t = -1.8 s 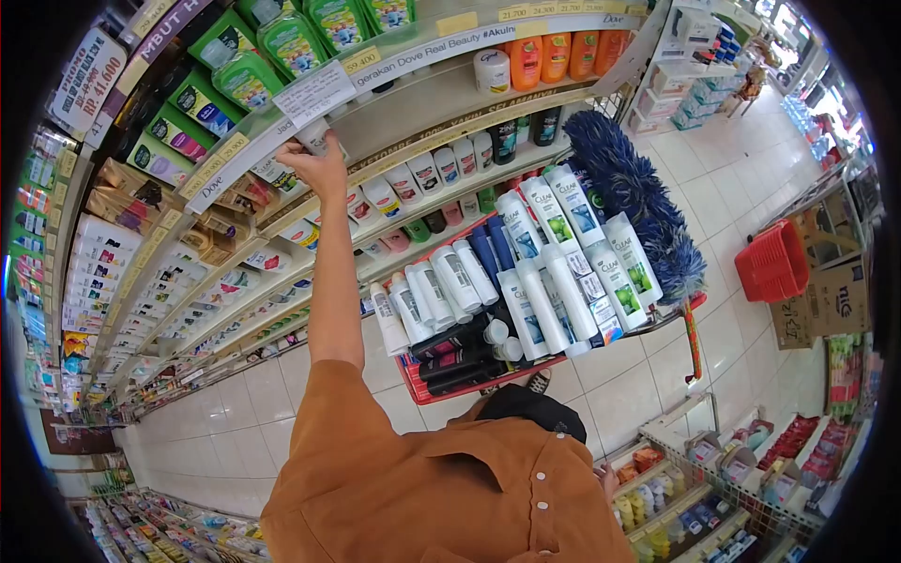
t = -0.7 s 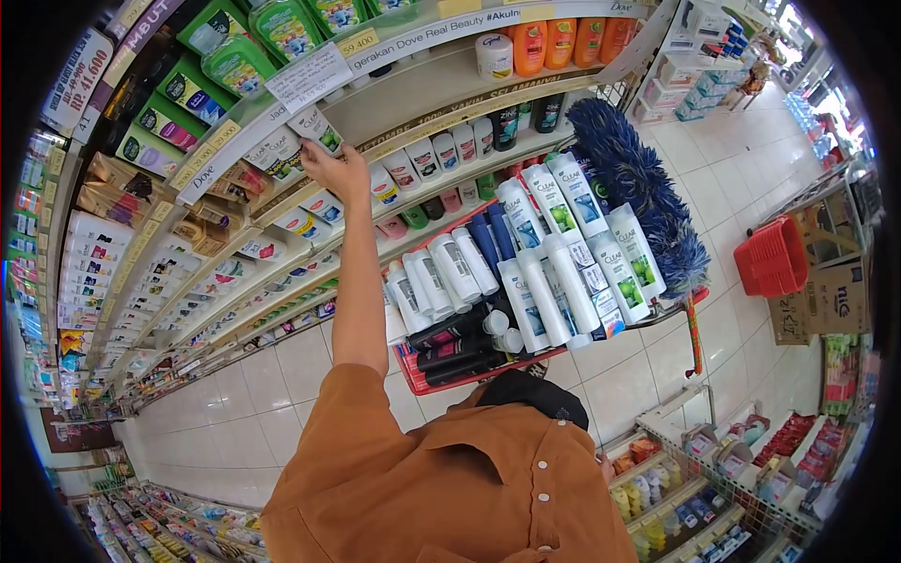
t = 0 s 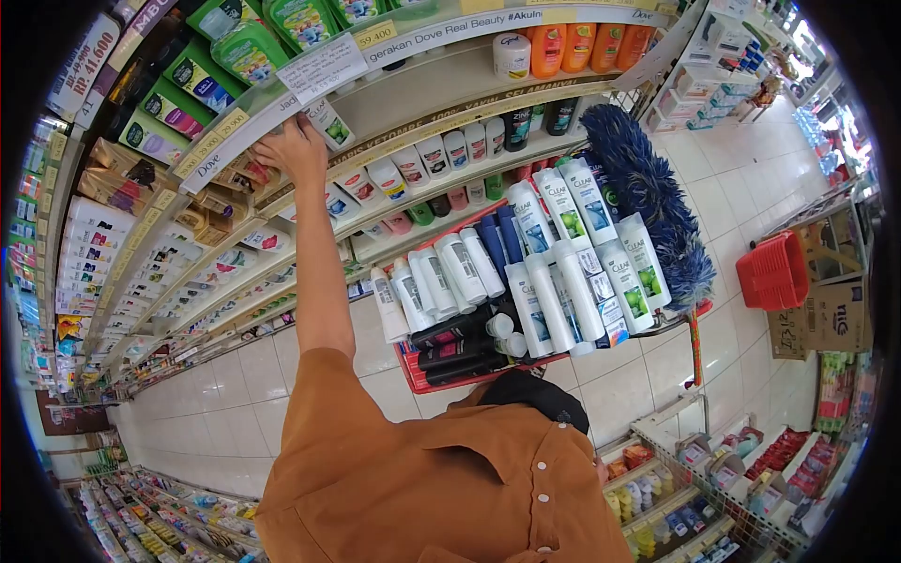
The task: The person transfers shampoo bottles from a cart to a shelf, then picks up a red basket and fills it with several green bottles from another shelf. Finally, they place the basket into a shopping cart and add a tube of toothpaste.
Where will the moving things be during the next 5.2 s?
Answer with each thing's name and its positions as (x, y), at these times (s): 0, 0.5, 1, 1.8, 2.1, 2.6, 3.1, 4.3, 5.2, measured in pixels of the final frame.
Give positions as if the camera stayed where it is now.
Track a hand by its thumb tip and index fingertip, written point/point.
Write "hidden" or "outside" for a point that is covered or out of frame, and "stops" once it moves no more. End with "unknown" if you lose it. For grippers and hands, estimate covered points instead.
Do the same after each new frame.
left hand: (307, 114)/(291, 103) (312, 111)/(290, 102) (323, 120)/(289, 107) (376, 324)/(379, 323) (382, 339)/(393, 335) (385, 347)/(390, 344) stops
right hand: (600, 454)/(594, 456) (603, 450)/(595, 452) (602, 449)/(596, 450) (605, 421)/(599, 428) (562, 404)/(559, 396) (402, 129)/(398, 112) (356, 59)/(347, 44) (357, 63)/(345, 50) (448, 114)/(421, 91)

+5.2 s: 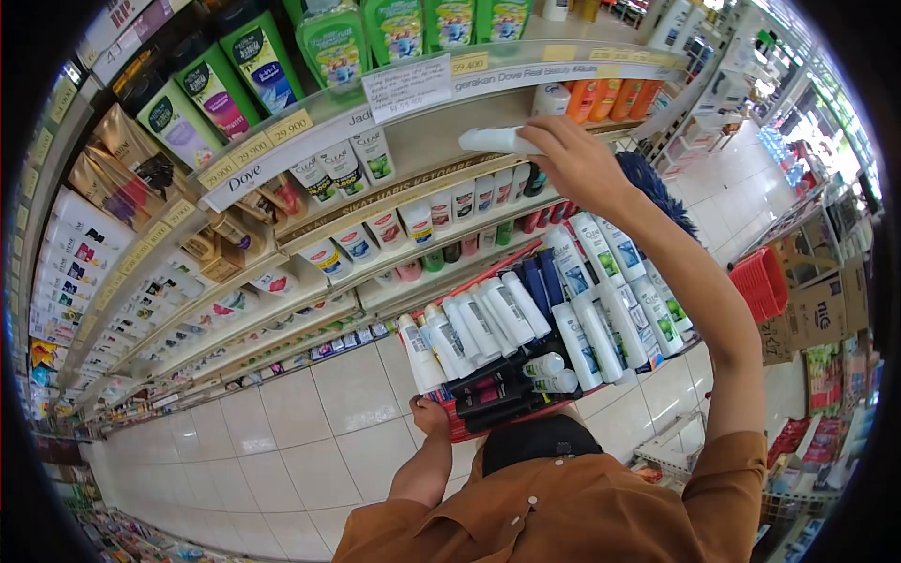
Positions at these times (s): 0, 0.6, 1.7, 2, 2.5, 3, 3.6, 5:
white Clear shampoo bottle with blue label: (503, 141) (675, 281) (647, 310) stops
blue fluffy duster: (657, 194) (657, 194) (657, 194) (657, 194) (668, 250) (690, 241) (675, 262) (669, 214)
left hand: (419, 400)/(419, 396) (419, 399)/(418, 396) (417, 399)/(413, 399) (408, 436)/(403, 434) (475, 471)/(475, 470) (481, 523)/(482, 520) (493, 547)/(494, 543) (493, 509)/(488, 512)
right hand: (544, 156)/(527, 130) (687, 248)/(686, 234) (684, 268)/(681, 254) (734, 313)/(742, 290) (723, 347)/(718, 345) (732, 356)/(724, 359) (725, 351)/(732, 339) (382, 106)/(375, 89)

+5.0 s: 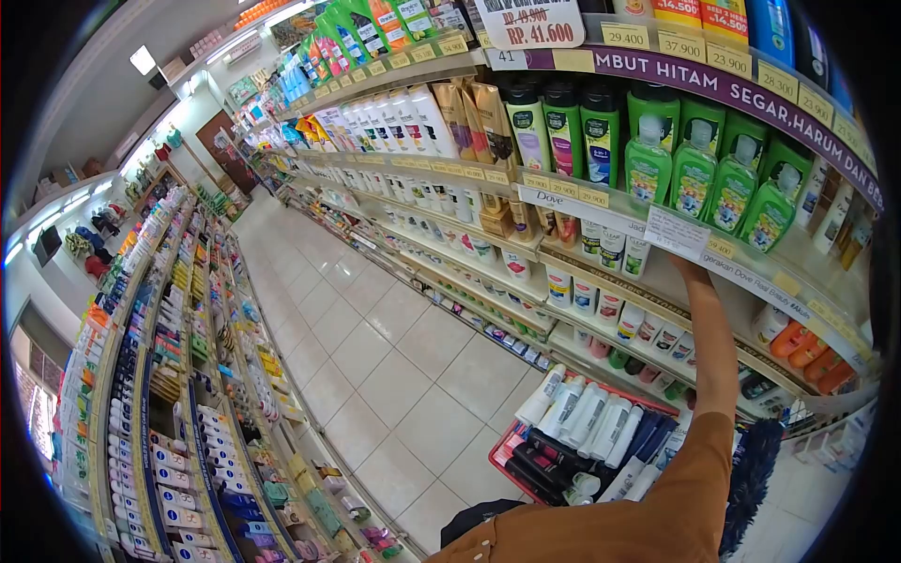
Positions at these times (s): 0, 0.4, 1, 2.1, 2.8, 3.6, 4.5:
white Clear shampoo bottle with blue label: hidden hidden hidden (677, 261) (753, 453) (738, 463) (739, 465)
left hand: (443, 517)/(438, 516) (443, 515)/(438, 514) (444, 515)/(440, 516) (437, 536)/(435, 538) (430, 505)/(428, 506) (432, 503)/(432, 505) (419, 483)/(419, 484)
right hand: (668, 223)/(673, 207) (667, 216)/(673, 200) (670, 212)/(676, 197) (678, 269)/(681, 243) (768, 429)/(784, 408) (748, 438)/(761, 425) outside

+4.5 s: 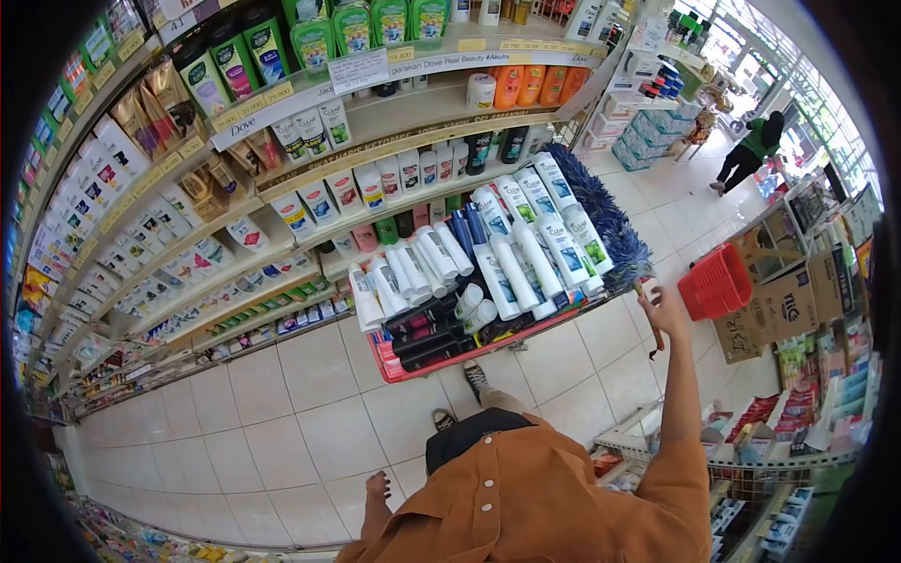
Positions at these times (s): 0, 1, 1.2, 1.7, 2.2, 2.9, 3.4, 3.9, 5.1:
white Clear shampoo bottle with blue label: (555, 182) (555, 182) (555, 182) (555, 182) (555, 182) (555, 182) (555, 182) (520, 284) (671, 273)
left hand: (384, 471)/(385, 473) (484, 293)/(476, 290) (589, 188)/(582, 173) (561, 166)/(556, 158) (584, 181)/(572, 170) (680, 292)/(669, 296) (547, 315)/(537, 312) (516, 298)/(507, 285) (675, 274)/(659, 273)
right hand: (642, 298)/(652, 291) (661, 300)/(664, 287) (663, 299)/(665, 287) (652, 297)/(650, 288) (658, 303)/(646, 288) (639, 328)/(630, 327) (618, 358)/(617, 352) (586, 330)/(584, 326) (676, 350)/(676, 347)

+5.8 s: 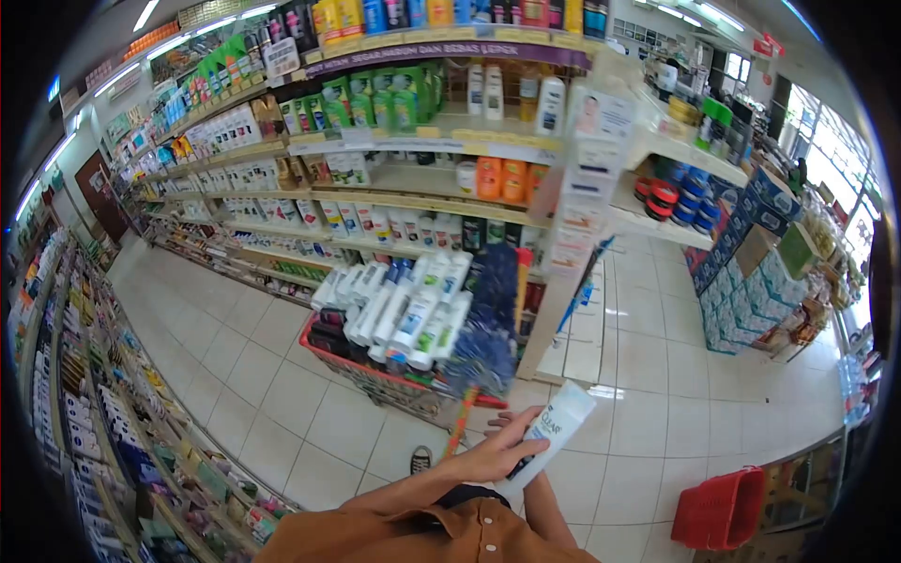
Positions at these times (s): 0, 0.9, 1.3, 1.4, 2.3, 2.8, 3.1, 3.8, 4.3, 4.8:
white Clear shampoo bottle with blue label: (550, 434) (408, 246) (407, 266) stops
left hand: (541, 441)/(545, 409) (409, 246)/(404, 238) (406, 264)/(400, 254) (403, 263)/(397, 256) (343, 287)/(340, 283) (428, 391)/(421, 375) (461, 388)/(436, 373) (708, 445)/(700, 446) (686, 432)/(675, 433) (701, 457)/(690, 460)
right hand: (516, 425)/(504, 417) (450, 428)/(462, 427) (452, 428)/(462, 426) (453, 425)/(462, 423) (452, 421)/(458, 421) (564, 480)/(556, 484) (613, 521)/(601, 525) (694, 535)/(685, 536) (727, 513)/(724, 513) (715, 507)/(707, 516)

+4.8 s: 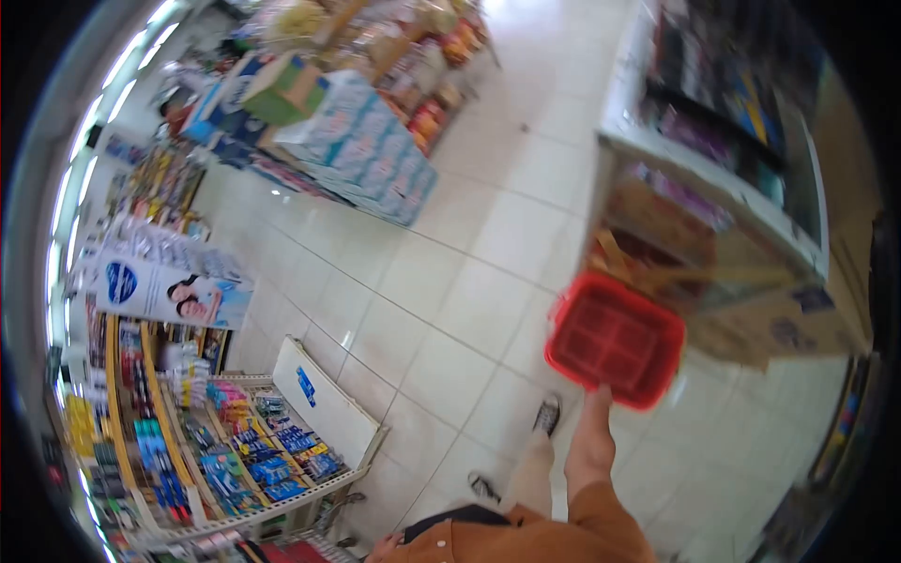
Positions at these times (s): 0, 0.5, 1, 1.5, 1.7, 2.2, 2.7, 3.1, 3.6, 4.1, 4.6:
red plastic shopping basket: (615, 341) (616, 338) (585, 379) (302, 533) (206, 552) outside outside outside outside outside outside
left hand: (398, 527)/(401, 529) (419, 548)/(424, 548) (434, 561)/(437, 557) outside outside outside outside outside outside outside outside
right hand: (585, 376)/(596, 381) (604, 383)/(605, 381) (561, 464)/(567, 449) outside outside outside outside outside outside outside outside

